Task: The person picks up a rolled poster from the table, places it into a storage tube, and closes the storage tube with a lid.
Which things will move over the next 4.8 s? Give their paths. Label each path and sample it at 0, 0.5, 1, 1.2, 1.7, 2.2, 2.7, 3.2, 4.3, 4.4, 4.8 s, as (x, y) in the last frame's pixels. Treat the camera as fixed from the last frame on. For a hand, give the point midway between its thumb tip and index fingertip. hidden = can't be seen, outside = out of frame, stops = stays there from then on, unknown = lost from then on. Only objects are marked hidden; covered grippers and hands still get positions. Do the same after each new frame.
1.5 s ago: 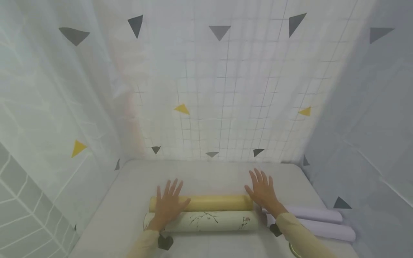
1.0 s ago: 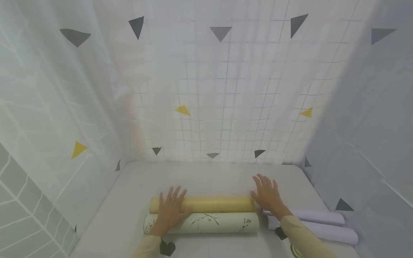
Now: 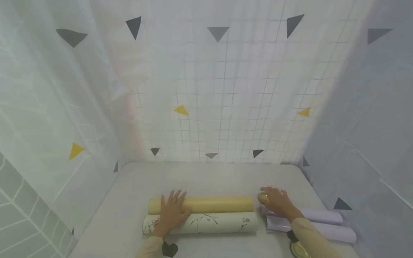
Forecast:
rolled white poster: (302, 214) (302, 214) (301, 214) (301, 213) (300, 213) (298, 211) (298, 211) (297, 209) (293, 206) (292, 206) (289, 205)
right hand: (265, 195) (264, 203) (265, 202) (264, 203) (262, 203) (264, 202) (265, 202) (265, 200) (261, 195) (260, 195) (257, 195)

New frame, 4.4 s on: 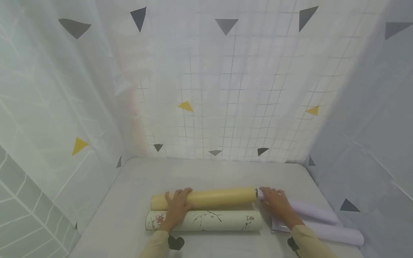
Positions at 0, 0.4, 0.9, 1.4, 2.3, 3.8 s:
rolled white poster: (298, 206) (295, 206) (291, 205) (290, 204) (286, 202) (281, 196)

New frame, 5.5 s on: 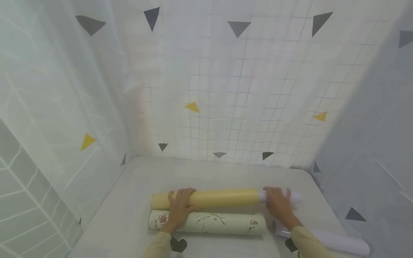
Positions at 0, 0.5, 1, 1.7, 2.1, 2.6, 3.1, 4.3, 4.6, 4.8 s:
rolled white poster: (263, 196) (284, 195) (262, 197) (263, 198) (263, 197) (262, 197) (260, 198) (260, 200) hidden hidden
right hand: (271, 198) (262, 196) (268, 198) (270, 199) (273, 196) (271, 198) (261, 199) (255, 202) stops

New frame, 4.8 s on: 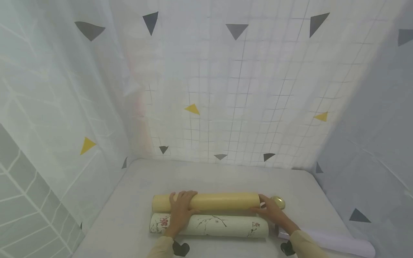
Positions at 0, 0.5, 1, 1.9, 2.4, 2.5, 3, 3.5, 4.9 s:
round gold lid: (279, 203) (279, 203) (275, 201) (272, 204) (271, 205) (271, 205) (267, 203) (264, 202) hidden
right hand: (255, 204) (261, 199) (279, 202) (276, 204) (279, 202) (278, 203) (270, 201) (269, 200) (261, 192)

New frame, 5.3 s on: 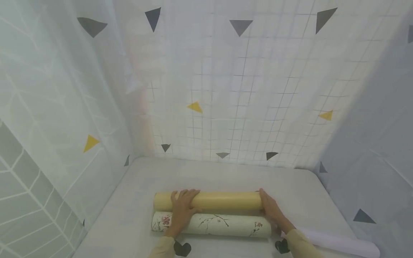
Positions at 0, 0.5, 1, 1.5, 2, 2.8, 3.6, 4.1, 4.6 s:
right hand: (263, 192) (258, 190) (256, 189) (255, 187) (256, 184) (255, 185) (255, 184) (256, 188) (253, 192)

